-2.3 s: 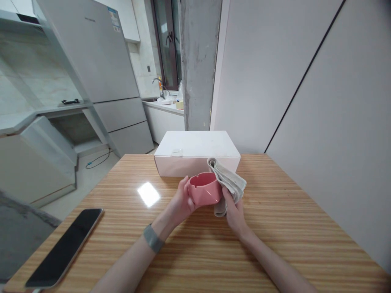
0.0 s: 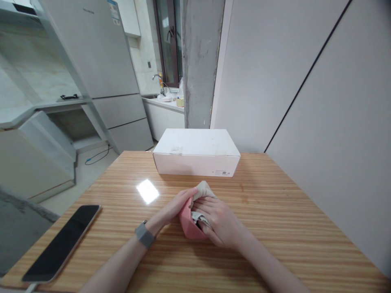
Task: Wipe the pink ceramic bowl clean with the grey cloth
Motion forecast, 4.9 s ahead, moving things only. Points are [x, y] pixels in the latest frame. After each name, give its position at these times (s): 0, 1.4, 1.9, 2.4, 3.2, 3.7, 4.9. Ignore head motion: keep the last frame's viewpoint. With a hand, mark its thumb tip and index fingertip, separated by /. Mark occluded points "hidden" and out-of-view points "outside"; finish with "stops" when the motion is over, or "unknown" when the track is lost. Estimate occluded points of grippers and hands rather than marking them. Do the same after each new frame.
pink ceramic bowl: hidden [200, 198] [196, 208] [197, 204] [199, 197] hidden [196, 210]
grey cloth: [203, 202] [214, 187] [209, 191] [216, 187] [217, 186] [211, 189] [211, 190]
right hand: [197, 224]/[187, 214] [204, 206]/[195, 201] [202, 213]/[193, 210] [205, 204]/[196, 199] [205, 206]/[196, 197] [202, 213]/[192, 207] [203, 216]/[193, 211]

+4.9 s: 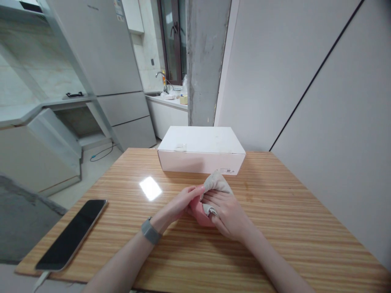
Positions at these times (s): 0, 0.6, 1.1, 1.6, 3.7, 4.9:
pink ceramic bowl: [201, 208] [203, 203] [205, 195] [201, 206] [203, 190] [200, 204]
grey cloth: [216, 188] [219, 187] [222, 182] [217, 187] [222, 182] [216, 187]
left hand: [204, 188]/[205, 196] [201, 183]/[212, 193] [209, 190]/[212, 189] [206, 188]/[205, 198] [212, 195]/[216, 184] [207, 187]/[210, 190]
right hand: [208, 213]/[198, 208] [211, 210]/[202, 206] [212, 198]/[204, 196] [207, 209]/[199, 207] [211, 202]/[202, 194] [207, 210]/[196, 202]

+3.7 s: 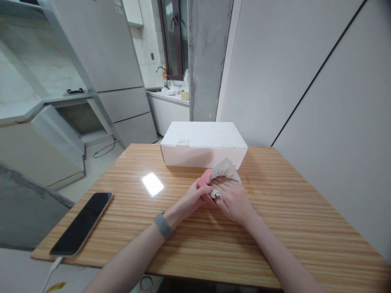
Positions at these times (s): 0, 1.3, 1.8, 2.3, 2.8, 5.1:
pink ceramic bowl: [206, 183] [203, 196] [202, 192] [202, 182] [207, 194] [213, 186]
grey cloth: [224, 175] [219, 180] [220, 181] [231, 180] [225, 181] [229, 178]
left hand: [215, 187]/[219, 177] [210, 180]/[213, 183] [209, 181]/[206, 183] [191, 167]/[199, 168] [198, 175]/[205, 180] [204, 179]/[212, 178]
right hand: [214, 194]/[205, 187] [210, 201]/[199, 194] [210, 204]/[200, 190] [240, 171]/[228, 167] [227, 173]/[212, 180] [228, 173]/[221, 171]

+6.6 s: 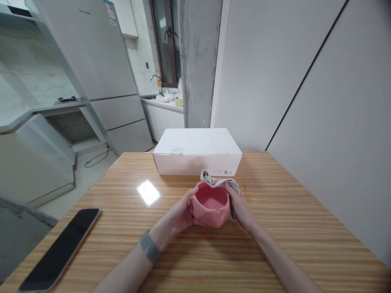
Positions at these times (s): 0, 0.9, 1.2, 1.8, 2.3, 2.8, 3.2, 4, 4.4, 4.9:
pink ceramic bowl: [211, 204] [209, 199] [209, 196] [208, 196] [212, 200] [208, 196] [211, 197] [209, 196] [211, 202] [207, 192]
left hand: [198, 189]/[209, 194] [197, 187]/[208, 192] [195, 185]/[207, 190] [198, 187]/[205, 186] [192, 183]/[203, 198] [198, 187]/[206, 186] [192, 184]/[203, 193] [204, 195]/[201, 182] [198, 187]/[211, 190] [198, 188]/[195, 176]

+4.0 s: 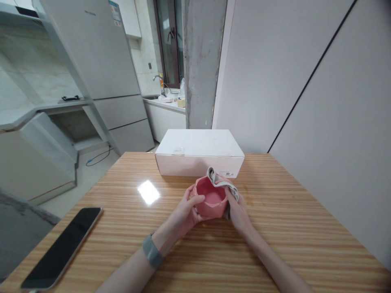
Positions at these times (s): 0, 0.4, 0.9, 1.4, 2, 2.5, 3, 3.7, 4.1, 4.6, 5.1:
pink ceramic bowl: [210, 198] [213, 204] [209, 194] [211, 205] [210, 195] [206, 193] [206, 191] [206, 196] [200, 193] [208, 196] [202, 195]
left hand: [205, 197]/[202, 183] [200, 189]/[213, 192] [200, 190]/[197, 177] [197, 187]/[206, 189] [199, 190]/[195, 184] [214, 210]/[198, 178] [197, 188]/[203, 183] [202, 193]/[196, 187] [195, 186]/[191, 182] [199, 192]/[200, 180] [203, 192]/[190, 177]
right hand: [224, 186]/[217, 181] [226, 183]/[217, 185] [223, 188]/[217, 182] [224, 186]/[215, 187] [225, 189]/[218, 182] [232, 182]/[224, 178] [228, 183]/[216, 183] [227, 185]/[214, 186] [222, 188]/[215, 186] [228, 183]/[214, 182] [224, 187]/[216, 185]

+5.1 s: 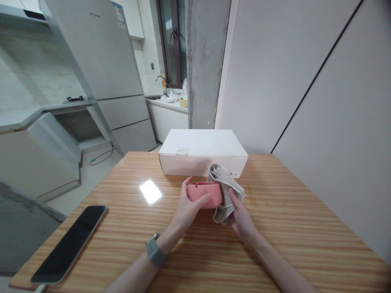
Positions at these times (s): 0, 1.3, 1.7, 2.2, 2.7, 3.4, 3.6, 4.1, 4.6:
pink ceramic bowl: [205, 195] [212, 195] [215, 199] [209, 195] [214, 194] stops
grey cloth: [227, 190] [234, 188] [230, 189] [231, 189] [232, 189] [234, 188] [232, 189] [230, 190] [233, 188]
left hand: [207, 192]/[193, 177] [199, 186]/[199, 177] [207, 196]/[204, 179] [200, 188]/[195, 178] [205, 193]/[206, 181] [198, 186]/[199, 176] [206, 193]/[199, 176] [207, 194]/[198, 176] [204, 192]/[199, 178]
right hand: [227, 187]/[219, 185] [236, 185]/[228, 182] [234, 183]/[221, 182] [234, 185]/[227, 181] [236, 181]/[223, 179] [237, 181]/[227, 180] [235, 181]/[223, 181] [233, 183]/[222, 181] [236, 180]/[227, 180]

